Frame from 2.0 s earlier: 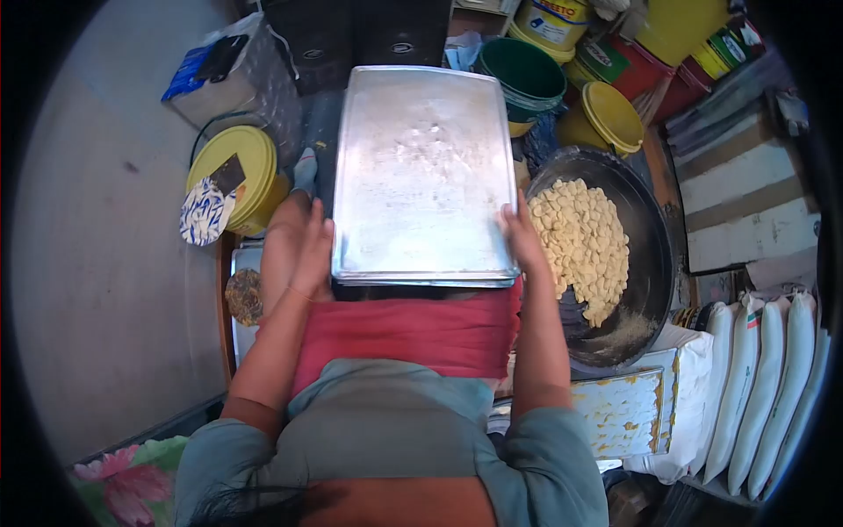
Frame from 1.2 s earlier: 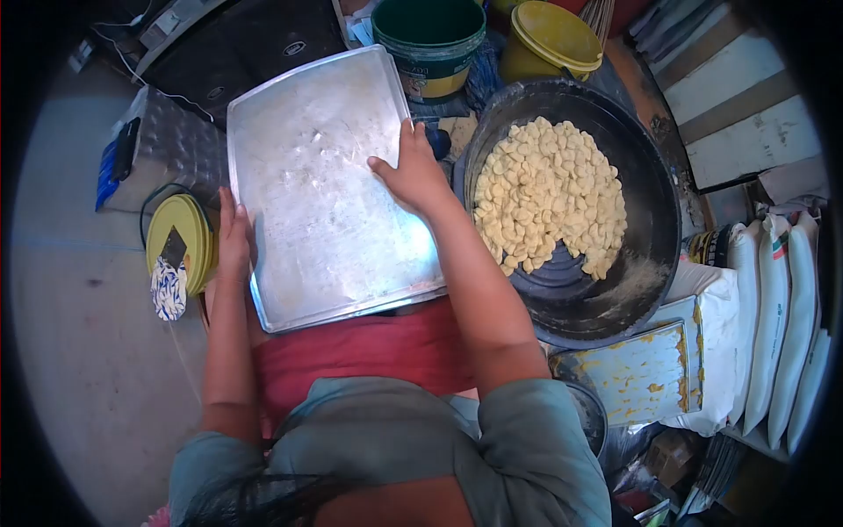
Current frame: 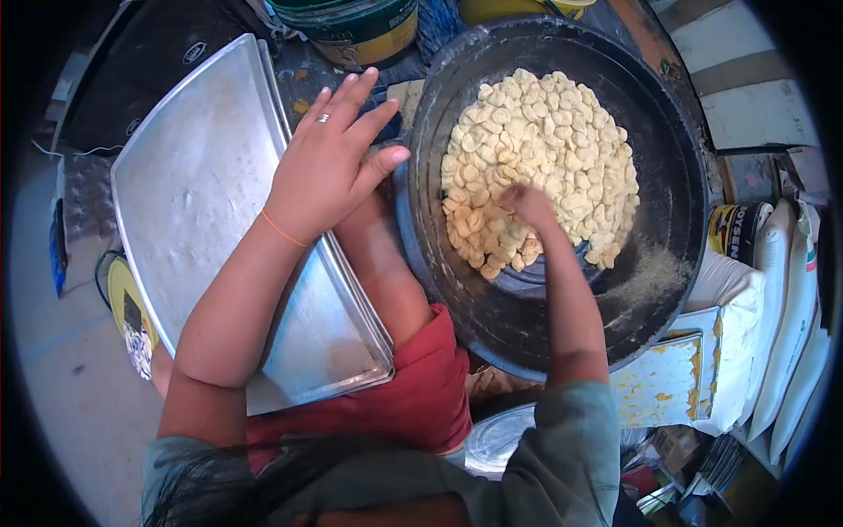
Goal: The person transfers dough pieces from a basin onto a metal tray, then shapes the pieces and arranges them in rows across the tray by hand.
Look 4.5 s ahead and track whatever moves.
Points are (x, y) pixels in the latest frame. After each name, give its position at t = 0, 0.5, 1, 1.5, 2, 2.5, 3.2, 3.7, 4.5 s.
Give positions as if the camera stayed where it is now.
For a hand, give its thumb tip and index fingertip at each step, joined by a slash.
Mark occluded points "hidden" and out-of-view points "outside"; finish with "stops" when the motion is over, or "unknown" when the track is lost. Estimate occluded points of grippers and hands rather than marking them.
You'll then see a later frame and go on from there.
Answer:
left hand: (407, 156)/(389, 103) (397, 156)/(391, 109) (403, 162)/(396, 118) (411, 165)/(395, 124) stops
right hand: (499, 198)/(506, 194) (488, 201)/(495, 187) (487, 166)/(501, 151) (489, 195)/(499, 170) (502, 195)/(522, 185) (511, 178)/(537, 167) (476, 228)/(512, 219) (453, 241)/(477, 201) (458, 249)/(512, 219)

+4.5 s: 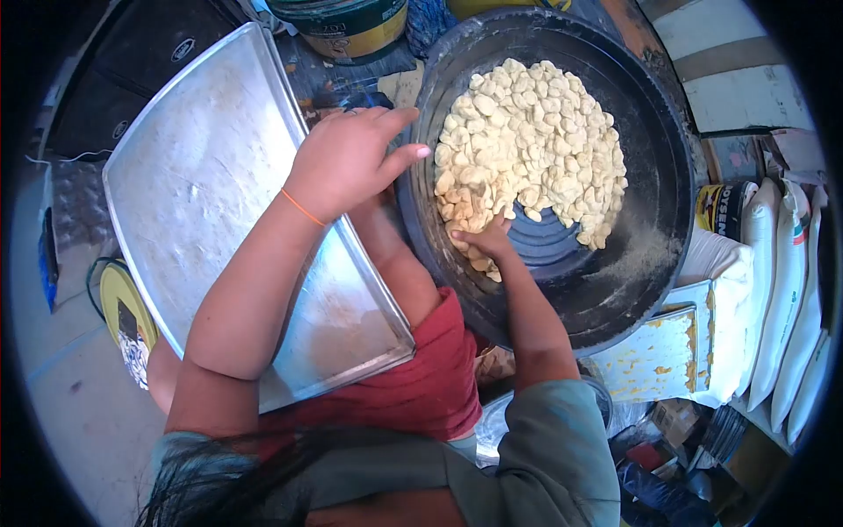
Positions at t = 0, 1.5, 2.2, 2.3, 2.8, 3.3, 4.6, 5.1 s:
clump of dough pieces: (472, 227) (191, 264) (217, 247) (217, 244) (213, 255) (203, 268) (196, 269) (196, 269)
clump of dough pieces: hidden hidden (476, 201) (488, 200) (499, 183) (163, 282) hidden hidden
oval dough piece: hidden hidden (177, 235) (161, 225) (149, 232) (139, 228) hidden hidden
left hand: (423, 151)/(407, 114) (147, 247)/(165, 202) (186, 235)/(184, 204) (163, 219)/(164, 202) (155, 230)/(146, 215) (140, 231)/(140, 208) (129, 173)/(127, 156) (127, 173)/(126, 151)
right hand: (455, 235)/(505, 204) (209, 255)/(189, 183) (467, 211)/(491, 179) (482, 212)/(500, 188) (493, 211)/(510, 149) (183, 320)/(156, 281) (134, 181)/(133, 172) (138, 150)/(136, 130)

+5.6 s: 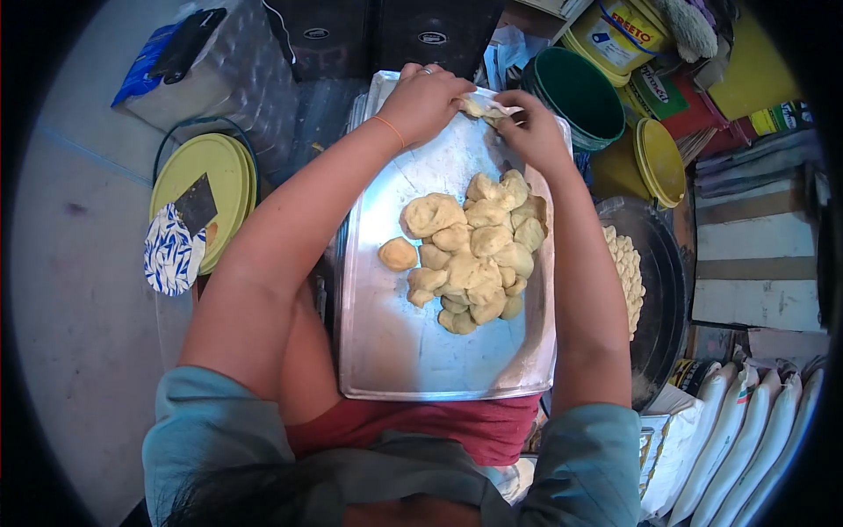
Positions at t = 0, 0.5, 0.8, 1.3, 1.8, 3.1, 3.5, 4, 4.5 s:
folded dough piece: hidden hidden (506, 178) (523, 130) (543, 119) (497, 111) (489, 110) (495, 112) (496, 117)
lumpy dough piece: hidden hidden hidden hidden hidden (455, 166) (455, 166) (528, 121) (520, 119)
small dough piece: hidden hidden hidden hidden hidden hidden hidden (568, 122) (548, 126)
left hand: (463, 104)/(466, 97) (467, 109)/(470, 99) (481, 119)/(490, 101) (534, 148)/(536, 112) (527, 124)/(533, 97) (428, 121)/(442, 89) (426, 114)/(440, 88) (453, 118)/(463, 100) (480, 127)/(489, 116)
right hand: (498, 125)/(497, 113) (492, 116)/(496, 102) (512, 173)/(508, 159) (541, 131)/(538, 109) (570, 126)/(565, 116) (489, 122)/(495, 94) (465, 123)/(477, 96) (560, 133)/(561, 111) (541, 140)/(541, 112)

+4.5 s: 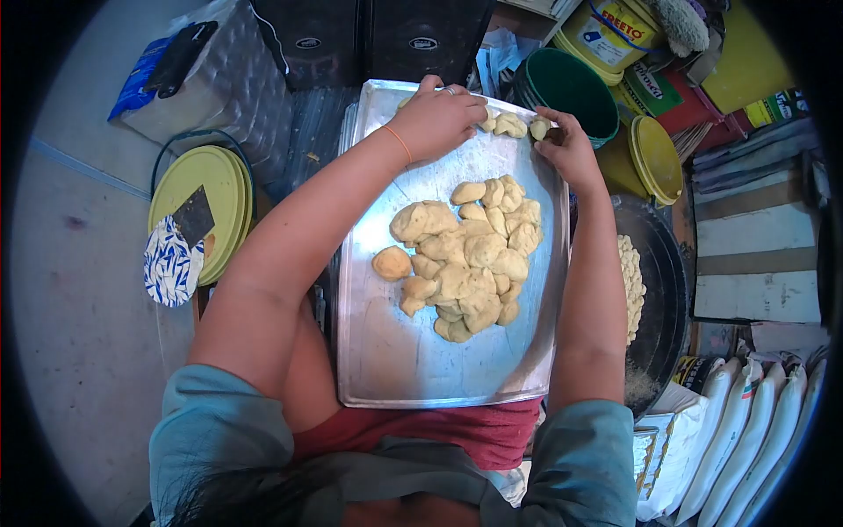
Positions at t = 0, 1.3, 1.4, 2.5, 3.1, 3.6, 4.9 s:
round dough piece: (468, 192) (472, 171) (464, 180) (435, 124) (444, 139) hidden (441, 136)
left hand: (470, 132)/(479, 120) (409, 138)/(419, 91) (406, 143)/(412, 98) (389, 122)/(401, 98) (411, 148)/(422, 132) (465, 156)/(474, 144) (513, 176)/(521, 156)
right hand: (533, 143)/(532, 115) (479, 191)/(483, 168) (469, 183)/(473, 161) (434, 136)/(442, 114) (444, 146)/(459, 128) (474, 167)/(486, 143) (533, 178)/(537, 164)

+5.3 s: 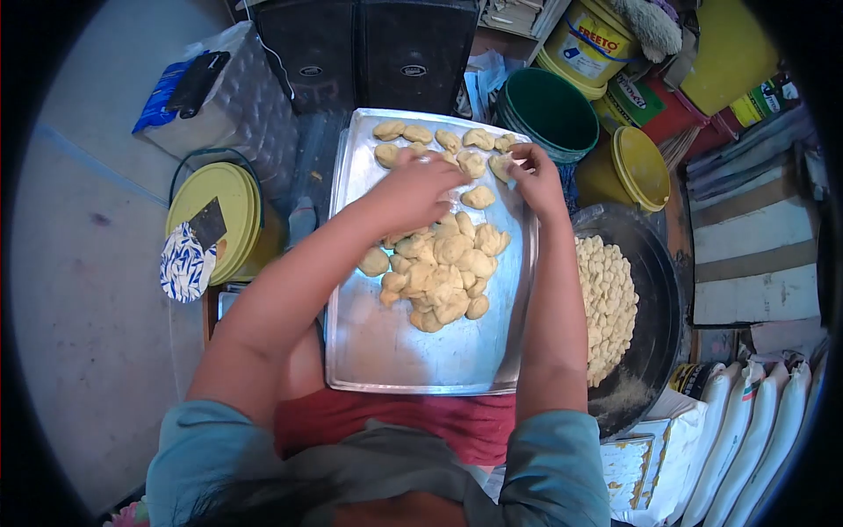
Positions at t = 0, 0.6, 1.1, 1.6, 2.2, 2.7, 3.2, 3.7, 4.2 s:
oblong dough piece: (478, 198) (470, 197) (399, 188) (408, 188) hidden hidden (413, 182) stops
round dough piece: hidden hidden (376, 216) (375, 188) (377, 185) stops
round dough piece: hidden hidden hidden hidden hidden hidden hidden (494, 269) (414, 216)
left hand: (446, 205)/(460, 188) (411, 187)/(410, 173) (383, 196)/(375, 193) (382, 193)/(382, 177) (418, 191)/(425, 178) (434, 194)/(444, 183) (438, 234)/(447, 233) (421, 268)/(427, 255) (388, 205)/(389, 190)
right hand: (506, 167)/(509, 151) (470, 210)/(478, 191) (408, 206)/(419, 188) (446, 194)/(450, 182) (460, 199)/(462, 181) (468, 231)/(472, 222) (505, 194)/(505, 187) (492, 267)/(494, 258) (431, 216)/(437, 204)

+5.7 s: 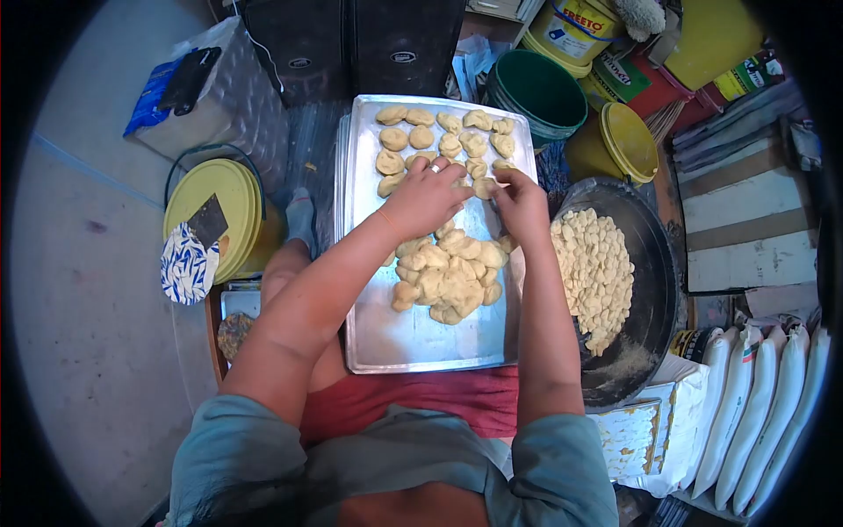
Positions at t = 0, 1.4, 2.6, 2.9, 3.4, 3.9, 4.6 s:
oval dough piece: hidden hidden (500, 252) (516, 213) (510, 215) (507, 214) (502, 212)
left hand: (458, 208)/(468, 197) (417, 225)/(421, 213) (467, 242)/(479, 232) (476, 242)/(488, 238) (469, 256)/(479, 255) (416, 186)/(423, 177) (396, 187)/(402, 174)
right hand: (490, 187)/(496, 177) (450, 234)/(460, 221) (512, 253)/(510, 240) (518, 209)/(519, 200) (514, 200)/(524, 196) (483, 169)/(483, 161) (475, 124)/(472, 109)

